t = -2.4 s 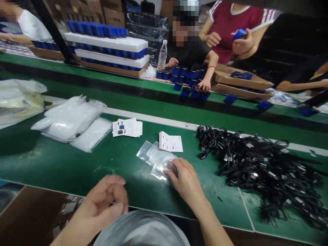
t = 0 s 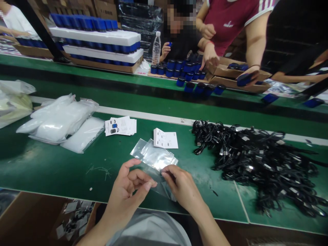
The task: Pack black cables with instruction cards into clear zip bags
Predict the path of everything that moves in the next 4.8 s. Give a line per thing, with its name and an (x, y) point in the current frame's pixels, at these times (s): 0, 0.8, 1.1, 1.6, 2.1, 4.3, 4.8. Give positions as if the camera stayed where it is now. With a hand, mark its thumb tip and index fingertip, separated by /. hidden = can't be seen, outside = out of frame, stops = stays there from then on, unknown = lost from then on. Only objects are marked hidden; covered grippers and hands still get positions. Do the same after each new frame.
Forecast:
clear zip bag: (157, 180) (156, 182) (155, 178) (156, 171) (155, 169) (152, 174) (152, 174)
left hand: (150, 179)/(140, 162) (156, 175)/(153, 168) (146, 164)/(144, 165) (157, 179)/(160, 178) (158, 180)/(160, 180) unknown
right hand: (166, 173)/(163, 177) (166, 177)/(161, 177) (170, 179)/(169, 181) (160, 174)/(159, 180) (160, 176)/(158, 181) (166, 175)/(166, 175) (202, 122)/(203, 118)

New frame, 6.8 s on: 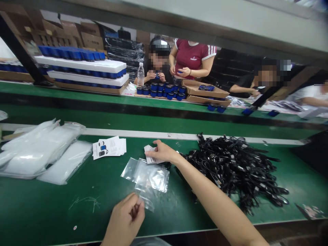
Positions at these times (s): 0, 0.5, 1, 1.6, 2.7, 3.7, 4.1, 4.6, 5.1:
clear zip bag: (145, 194) (132, 171) (119, 158) (122, 159) (141, 177) (138, 172) (137, 168) (144, 169) (150, 173)
folded instruction card: (150, 153) (158, 156) (134, 197) (137, 200) (148, 187) (137, 174) (137, 171) (144, 171) (149, 175)
coiled black cable: hidden hidden (174, 158) (174, 158) (174, 158) (170, 156) (156, 183) (149, 185) (151, 182)
left hand: (142, 202)/(135, 216) (131, 181)/(132, 186) (118, 171)/(121, 177) (123, 173)/(124, 180) (149, 196)/(149, 202) (140, 186)/(138, 189) (146, 180)/(146, 188) (145, 186)/(148, 190) (150, 189)/(153, 190)
right hand: (145, 154)/(153, 143) (159, 156)/(158, 164) (133, 211)/(145, 180) (128, 214)/(135, 210) (156, 199)/(153, 208) (173, 156)/(172, 158) (161, 192)/(148, 184) (155, 191)/(148, 180) (154, 187)/(154, 171)

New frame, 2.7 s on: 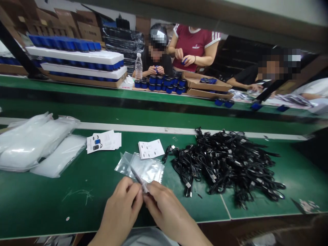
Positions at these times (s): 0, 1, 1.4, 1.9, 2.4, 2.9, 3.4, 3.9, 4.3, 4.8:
clear zip bag: (133, 171) (130, 166) (128, 163) (136, 164) (143, 167) (148, 173) (145, 183) (145, 201) (144, 199) (145, 199)
folded instruction card: (140, 181) (132, 168) (131, 165) (137, 166) (143, 169) (148, 174) (145, 185) (145, 204) (144, 202) (145, 201)
coiled black cable: (169, 152) (164, 150) (146, 177) (140, 179) (144, 176) (150, 176) (147, 187) (145, 201) stops
left hand: (140, 190)/(140, 195) (131, 180)/(129, 183) (138, 174)/(137, 181) (135, 180)/(139, 184) (141, 183)/(145, 184) (145, 190)/(148, 195) (148, 203)/(142, 181) (144, 182)/(147, 189) (140, 182)/(141, 184) (139, 184)/(140, 188)
right hand: (146, 193)/(143, 201) (167, 151)/(166, 152) (152, 186)/(139, 178) (146, 185)/(141, 174) (146, 181)/(147, 165) (157, 190)/(146, 179) (153, 184)/(152, 193) (156, 188)/(156, 186) (156, 184)/(156, 189) (154, 184)/(155, 190)

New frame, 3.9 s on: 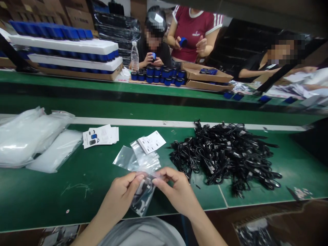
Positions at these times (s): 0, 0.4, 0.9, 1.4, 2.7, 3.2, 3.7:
clear zip bag: (143, 194) (142, 192) (143, 191) (143, 190) (133, 208) hidden hidden
folded instruction card: (142, 196) (142, 195) (143, 193) hidden (133, 210) hidden hidden
coiled black cable: (142, 194) (142, 195) (143, 193) (141, 192) (130, 209) hidden hidden
left hand: (142, 176)/(145, 182) (138, 176)/(140, 177) (137, 177)/(138, 182) (139, 179)/(142, 183) (134, 185)/(140, 189) unknown
right hand: (154, 181)/(154, 179) (154, 177)/(154, 181) (152, 177)/(153, 183) (140, 187)/(141, 185) (140, 190)/(136, 197) (156, 166)/(152, 162) (151, 174)/(147, 170)

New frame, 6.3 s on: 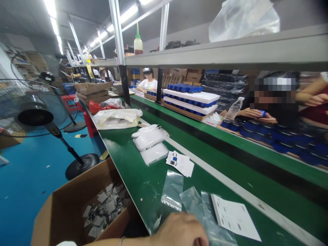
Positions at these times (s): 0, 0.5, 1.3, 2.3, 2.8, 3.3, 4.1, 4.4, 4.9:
clear zip bag: hidden (197, 205) (213, 217) (200, 226) (199, 229) (190, 185) (199, 189) (199, 192) (203, 202)
folded instruction card: (235, 217) (235, 217) (235, 217) (235, 217) (227, 204) (208, 214) (199, 224) (201, 228) (204, 239)
left hand: outside (201, 226)/(198, 227) (206, 227)/(199, 231) (189, 217)/(177, 226) (189, 218)/(177, 228) (188, 186)/(185, 194) (193, 189)/(191, 199) (194, 192)/(191, 200) (202, 215)/(200, 222)

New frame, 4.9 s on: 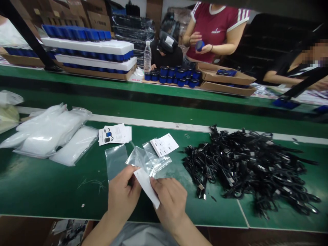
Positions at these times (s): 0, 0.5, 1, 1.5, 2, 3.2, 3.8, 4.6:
clear zip bag: (138, 161) (135, 168) (137, 173) (136, 172) (140, 168) (138, 170) (142, 166) (145, 169)
folded instruction card: (147, 187) (147, 177) (142, 176) (135, 172) (141, 168) (139, 169) (142, 163) (142, 167)
coiled black cable: hidden hidden hidden (194, 163) (190, 163) (152, 182) (156, 183) (154, 177)
left hand: (139, 173)/(140, 179) (148, 181)/(146, 191) (149, 192)/(150, 198) (152, 180)/(147, 192) (153, 175)/(153, 183) (145, 179)/(148, 184) (149, 186)/(152, 190) (154, 190)/(158, 193)
right hand: (155, 184)/(149, 181) (156, 183)/(152, 186) (151, 186)/(151, 167) (194, 166)/(195, 161) (189, 167)/(188, 163) (154, 182)/(150, 192) (157, 199)/(149, 182) (157, 179)/(157, 170)

